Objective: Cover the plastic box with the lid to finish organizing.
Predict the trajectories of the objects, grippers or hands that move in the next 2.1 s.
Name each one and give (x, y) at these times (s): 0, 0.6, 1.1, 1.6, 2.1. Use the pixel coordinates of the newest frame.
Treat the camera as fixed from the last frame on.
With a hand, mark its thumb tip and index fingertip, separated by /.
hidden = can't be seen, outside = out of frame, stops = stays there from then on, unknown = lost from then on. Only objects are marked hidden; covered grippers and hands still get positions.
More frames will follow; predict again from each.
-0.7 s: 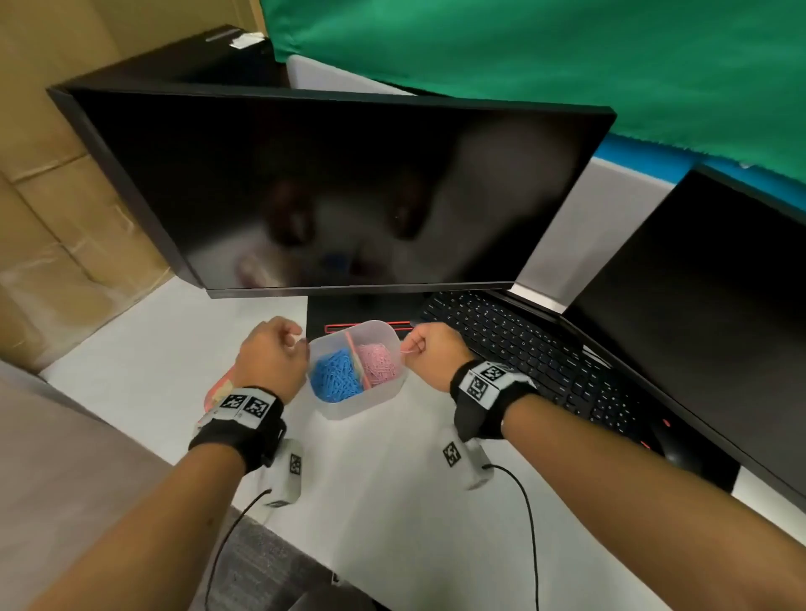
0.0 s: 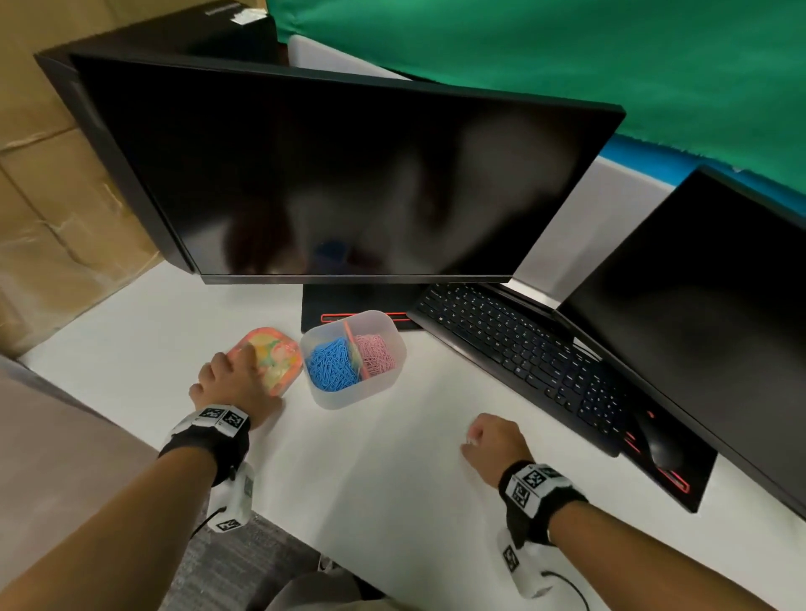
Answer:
colorful patterned lid with orange rim: (268, 359) (266, 364) (266, 337) (371, 338) (353, 344)
left hand: (282, 402)/(246, 351) (284, 407)/(244, 356) (284, 382)/(238, 322) (365, 384)/(360, 312) (316, 340)/(302, 337)
right hand: (470, 445)/(471, 441) (459, 427)/(444, 419) (403, 336)/(391, 333) (396, 325)/(392, 329) (396, 334)/(393, 337)

